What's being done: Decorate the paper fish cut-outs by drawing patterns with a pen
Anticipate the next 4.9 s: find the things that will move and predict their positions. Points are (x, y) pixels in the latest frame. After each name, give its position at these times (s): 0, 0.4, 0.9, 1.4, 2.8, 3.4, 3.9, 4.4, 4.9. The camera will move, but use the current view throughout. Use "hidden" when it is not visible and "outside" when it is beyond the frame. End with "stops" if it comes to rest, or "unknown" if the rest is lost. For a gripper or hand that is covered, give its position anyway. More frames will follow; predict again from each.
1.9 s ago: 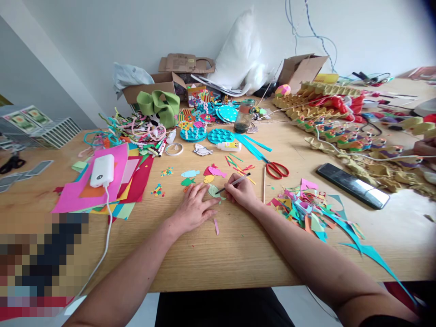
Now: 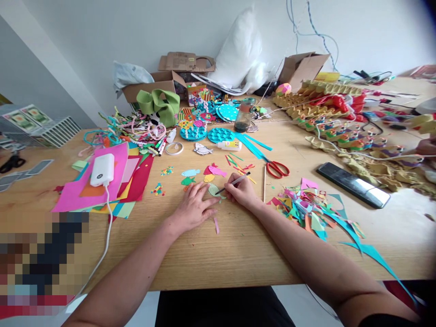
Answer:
thin black pen: (230, 185) (230, 185) (237, 179) (235, 178) (233, 180) stops

